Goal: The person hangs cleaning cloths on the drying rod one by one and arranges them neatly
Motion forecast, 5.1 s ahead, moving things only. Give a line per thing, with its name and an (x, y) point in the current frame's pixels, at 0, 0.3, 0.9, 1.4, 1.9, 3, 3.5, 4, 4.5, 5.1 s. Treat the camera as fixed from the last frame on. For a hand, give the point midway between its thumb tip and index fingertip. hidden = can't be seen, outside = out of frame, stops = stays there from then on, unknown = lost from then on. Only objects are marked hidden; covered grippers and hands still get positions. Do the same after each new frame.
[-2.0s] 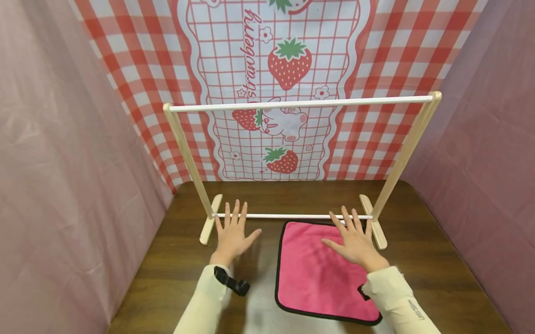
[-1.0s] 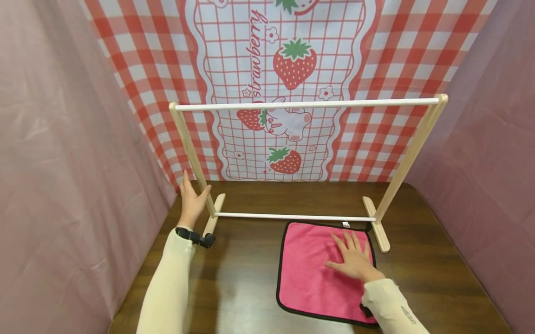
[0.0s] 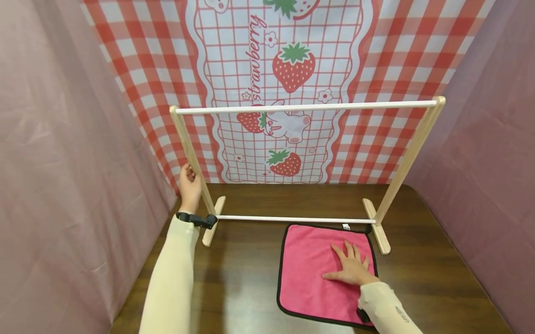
pink cleaning cloth with black trim: (325, 275) (325, 275) (325, 265) (325, 263) (323, 256) (329, 203) (331, 168) (331, 142) (332, 95) (330, 79)
right hand: (332, 258) (331, 258) (332, 255) (334, 256) (333, 246) (339, 194) (346, 158) (345, 127) (351, 75) (343, 55)

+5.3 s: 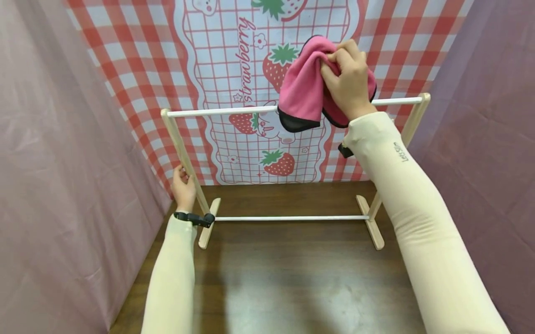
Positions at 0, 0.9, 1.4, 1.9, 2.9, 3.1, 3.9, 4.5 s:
pink cleaning cloth with black trim: (317, 84) (315, 100) (315, 100) (316, 100) (316, 98) (317, 98) (322, 105) (324, 105)
left hand: (194, 170) (194, 170) (219, 151) (277, 126) (295, 125) (294, 126) (291, 129) (290, 130)
right hand: (328, 60) (328, 92) (328, 93) (328, 94) (329, 93) (331, 93) (363, 90) (376, 102)

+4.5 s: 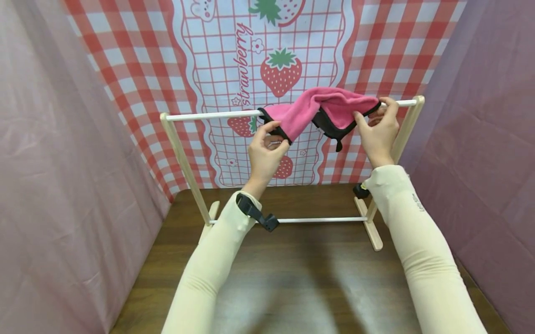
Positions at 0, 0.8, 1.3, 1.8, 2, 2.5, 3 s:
pink cleaning cloth with black trim: (320, 108) (322, 108) (320, 106) (324, 117) (321, 122) (317, 131) (314, 134)
left hand: (288, 133) (275, 120) (263, 104) (264, 105) (263, 110) (258, 123) (256, 130)
right hand: (371, 104) (381, 98) (396, 90) (401, 93) (396, 101) (387, 120) (379, 130)

